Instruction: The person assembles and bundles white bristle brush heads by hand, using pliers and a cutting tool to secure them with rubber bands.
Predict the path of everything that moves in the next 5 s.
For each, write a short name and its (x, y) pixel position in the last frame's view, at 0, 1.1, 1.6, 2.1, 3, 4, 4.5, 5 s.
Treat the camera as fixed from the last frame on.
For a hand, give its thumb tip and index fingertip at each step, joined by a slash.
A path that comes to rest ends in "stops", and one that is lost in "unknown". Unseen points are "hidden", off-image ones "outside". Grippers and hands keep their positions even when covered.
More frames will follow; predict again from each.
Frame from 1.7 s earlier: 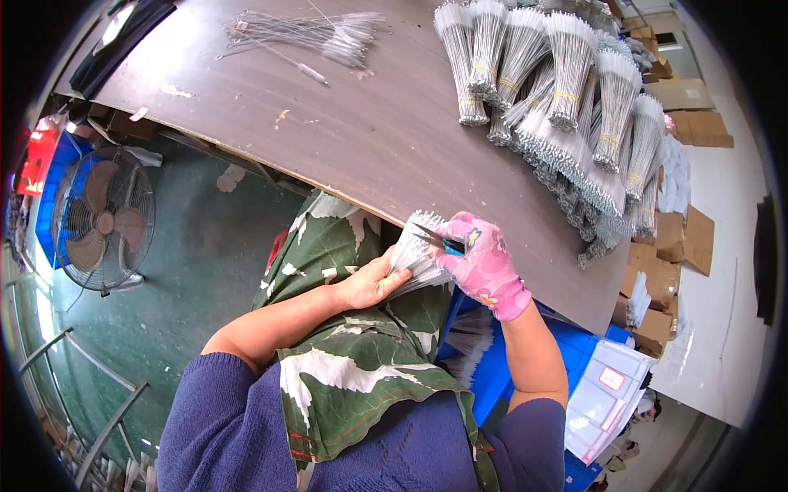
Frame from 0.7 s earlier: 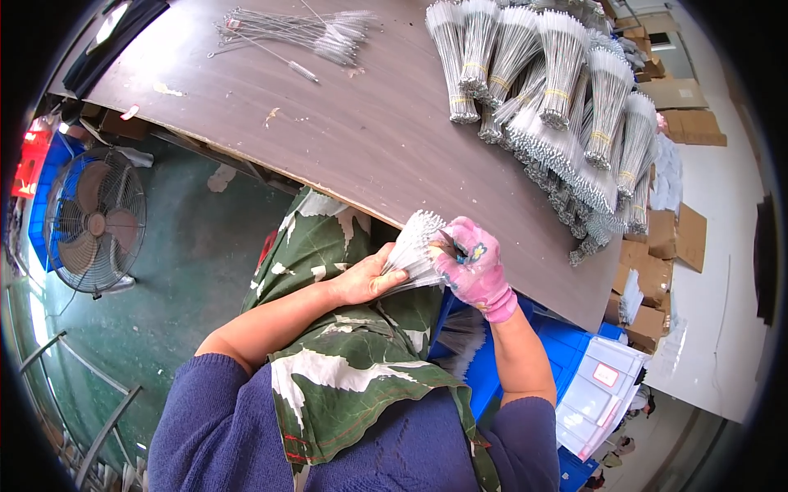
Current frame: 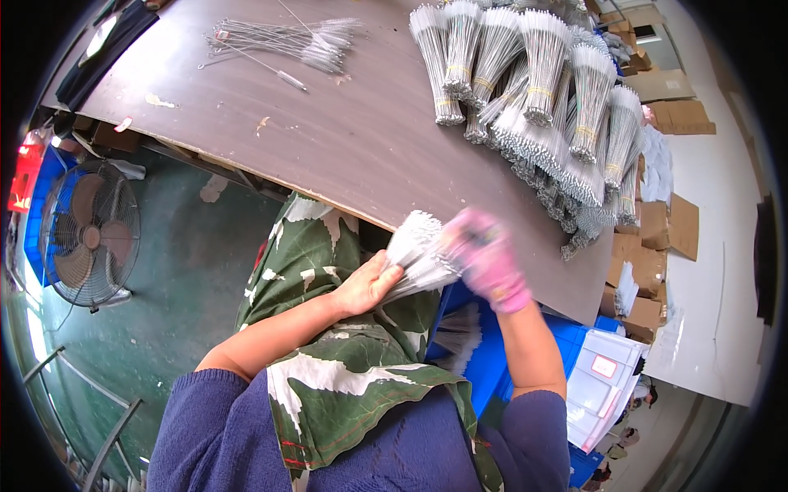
bundle of white bristle wire brushes: (416, 258) (410, 276) stops
blue-handled thread snips: (461, 242) (484, 227) (479, 225) (478, 227) (487, 251) (485, 250) stops
single thin wire brush: hidden (480, 221) (481, 221) (481, 225) (485, 236) stops
left hand: (397, 272)/(399, 259) (471, 224)/(474, 223) (469, 225)/(474, 227) (469, 229)/(474, 227) (474, 242)/(474, 247) (472, 231)/(475, 233) stops
right hand: (467, 228)/(467, 222) (494, 239)/(487, 226) (487, 238)/(484, 227) (487, 235)/(480, 227) (498, 231)/(473, 268) (494, 240)/(472, 255) stops

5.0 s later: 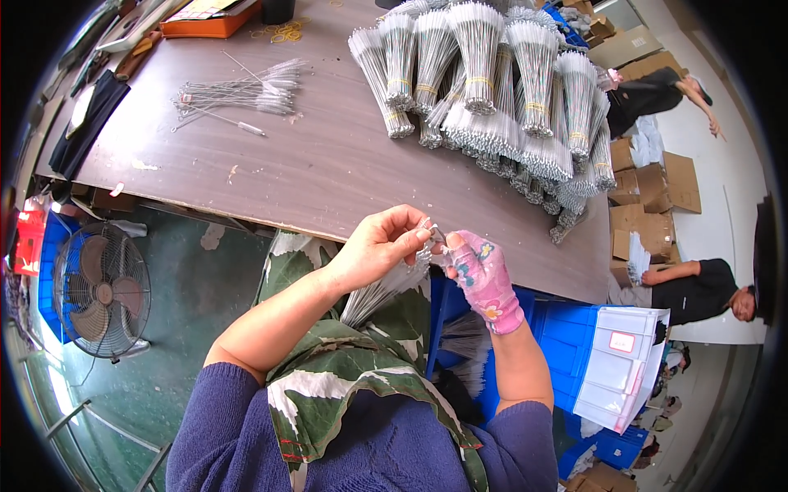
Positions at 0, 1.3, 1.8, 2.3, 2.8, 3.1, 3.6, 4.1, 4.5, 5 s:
blue-handled thread snips: (443, 244) (452, 228) (437, 182) (325, 142) (422, 239) (421, 252) (423, 255) (465, 261) (426, 274) (425, 274)
single thin wire brush: (426, 226) (428, 228) (330, 130) (222, 121) stops
single thin wire brush: hidden hidden (408, 219) (298, 164) (382, 220) (394, 235) (395, 242) (398, 244) (401, 254) (402, 259)
left hand: (428, 234)/(430, 234) (429, 235)/(433, 233) (403, 229)/(411, 225) (293, 172)/(311, 165) (376, 220)/(386, 219) (390, 232)/(397, 235) (393, 239)/(397, 248) (390, 242)/(406, 256) (398, 255)/(407, 257) (402, 263)/(406, 254)
right hand: (451, 237)/(441, 253) (439, 233)/(437, 226) (429, 140)/(422, 140) (312, 116)/(308, 112) (412, 223)/(403, 244) (409, 242)/(394, 255) (416, 249)/(405, 262) (462, 238)/(446, 258) (420, 265)/(410, 285) (419, 267)/(410, 287)

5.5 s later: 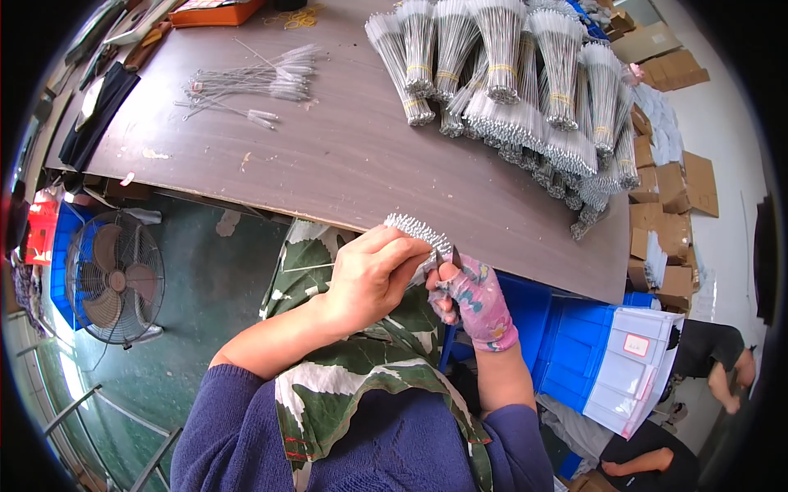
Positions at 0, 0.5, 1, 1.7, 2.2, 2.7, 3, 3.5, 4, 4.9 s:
blue-handled thread snips: (448, 268) (480, 263) (449, 283) (456, 284) (473, 272) (452, 302) (448, 311) (461, 298) (469, 286) (459, 303)
single thin wire brush: (363, 261) (417, 254) (422, 258) (426, 265) (421, 273) (424, 278) (426, 283) (427, 282) (372, 298) (370, 287)
left hand: (416, 257)/(424, 248) (418, 258)/(422, 252) (418, 258)/(425, 256) (421, 264)/(427, 264) (416, 271)/(420, 282) (420, 281)/(427, 278) (423, 284)/(435, 283) (421, 285)/(429, 282) (423, 295)/(418, 292) (415, 297)/(417, 288)
right hand: (444, 262)/(432, 282) (480, 248)/(460, 261) (473, 246)/(430, 287) (480, 241)/(452, 276) (442, 280)/(442, 268) (452, 281)/(441, 302) (435, 292)/(429, 316) (449, 290)/(444, 290) (442, 287)/(439, 284) (442, 300)/(436, 296)

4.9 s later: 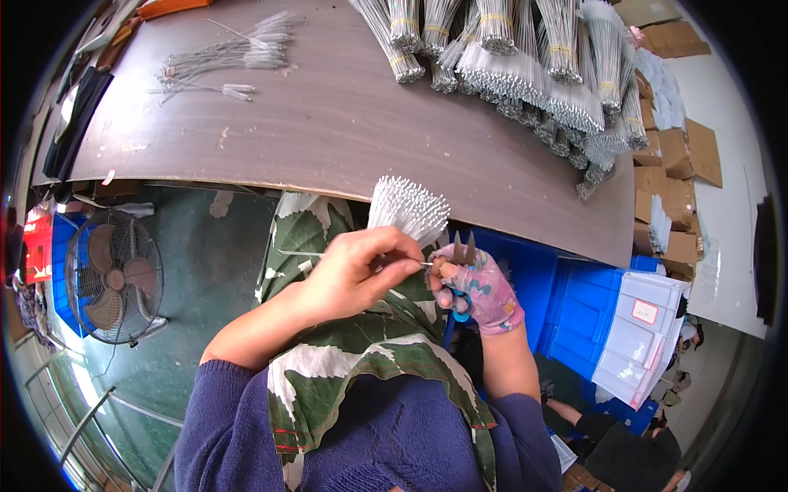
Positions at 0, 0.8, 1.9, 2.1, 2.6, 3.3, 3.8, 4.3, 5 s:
bundle of white bristle wire brushes: (404, 218) (404, 218) (404, 218) (398, 223) (385, 223) (394, 229) stops
blue-handled thread snips: (462, 271) (461, 277) (473, 259) (452, 240) (426, 263) (457, 222) (438, 194) (439, 212) (415, 200)
left hand: (413, 267)/(414, 257) (215, 101)/(233, 55) (297, 209)/(309, 179) (390, 282)/(373, 215) (392, 250)/(397, 231) (398, 249)/(402, 230) (399, 253)/(402, 228) (400, 251)/(400, 231) (409, 266)/(390, 218)
right hand: (443, 267)/(437, 263) (456, 277)/(458, 270) (458, 265)/(455, 261) (429, 248)/(427, 231) (407, 272)/(411, 243) (440, 219)/(441, 222) (434, 191)/(428, 202) (425, 223)/(422, 214) (419, 215)/(417, 199)

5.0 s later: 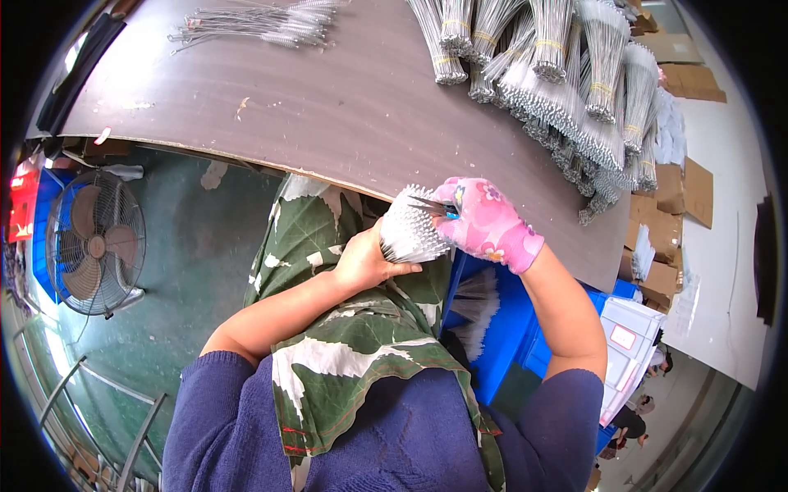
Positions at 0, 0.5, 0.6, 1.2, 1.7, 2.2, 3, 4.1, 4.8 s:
blue-handled thread snips: (438, 207) (641, 144) (648, 138) (442, 121) (458, 248) hidden hidden hidden hidden
single thin wire brush: hidden (531, 151) (493, 116) (313, 19) stops
left hand: (417, 269)/(402, 218) (405, 270)/(395, 222) (406, 270)/(399, 227) (401, 265)/(401, 238) (398, 254)/(399, 230) (396, 255)/(399, 231) (399, 257)/(398, 224) (398, 254)/(395, 221) (396, 252)/(389, 226)
right hand: (441, 223)/(439, 206) (604, 121)/(599, 118) (624, 102)/(614, 95) (439, 89)/(409, 105) (454, 244)/(460, 266) (450, 255)/(456, 263) (447, 251)/(452, 266) (439, 246)/(461, 253) (442, 243)/(458, 268)

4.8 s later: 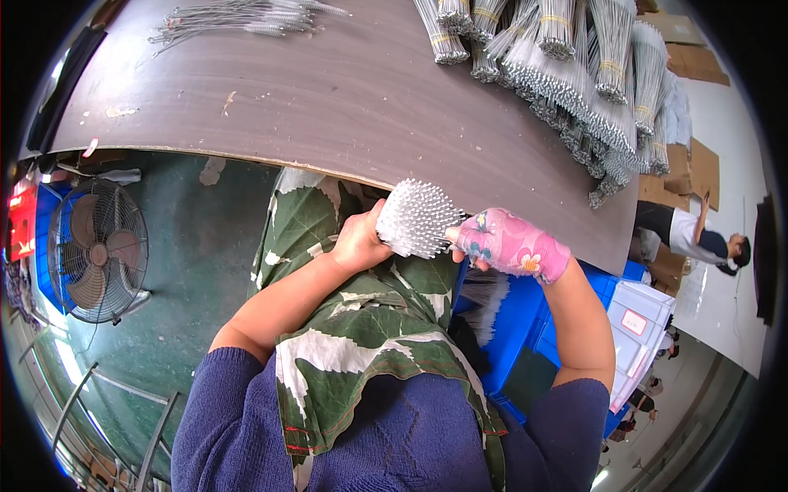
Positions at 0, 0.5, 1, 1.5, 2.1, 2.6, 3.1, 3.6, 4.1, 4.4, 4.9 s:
bundle of white bristle wire brushes: (415, 220) (416, 222) (416, 219) (416, 221) (430, 211) (402, 219) (413, 222) stops
right hand: (450, 233)/(467, 259) (456, 239)/(468, 258) (450, 239)/(468, 247) (449, 238)/(476, 241) (456, 231)/(470, 235) (434, 233)/(449, 229) (442, 230)/(465, 240) (446, 231)/(465, 237) (441, 233)/(461, 233) (441, 232)/(461, 230) (452, 234)/(466, 248)

